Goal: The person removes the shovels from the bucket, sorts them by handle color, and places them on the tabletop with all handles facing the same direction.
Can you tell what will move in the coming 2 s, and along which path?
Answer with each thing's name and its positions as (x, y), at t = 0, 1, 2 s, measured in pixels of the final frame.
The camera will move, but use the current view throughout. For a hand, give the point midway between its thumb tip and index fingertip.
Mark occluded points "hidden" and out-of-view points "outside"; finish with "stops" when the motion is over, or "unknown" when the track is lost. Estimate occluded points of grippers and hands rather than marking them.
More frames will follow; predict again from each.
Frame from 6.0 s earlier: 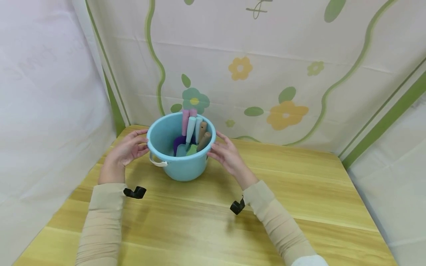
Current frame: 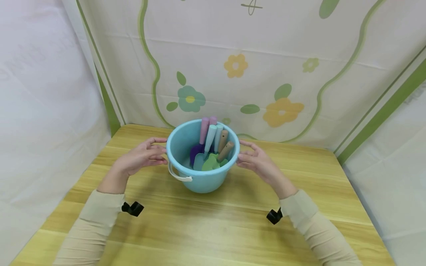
left hand: (165, 148) (166, 142) (177, 144)
right hand: (239, 150) (243, 148) (233, 137)

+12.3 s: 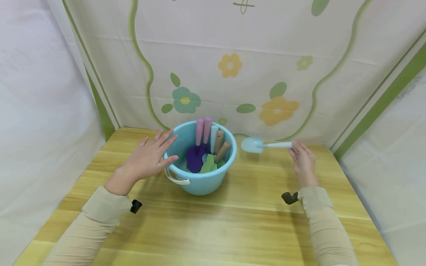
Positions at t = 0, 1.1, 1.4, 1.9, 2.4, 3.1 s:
light blue shovel: (267, 146) (259, 151) (257, 152) stops
right hand: (296, 141) (285, 147) (282, 147) (281, 148) (281, 151) (281, 153)

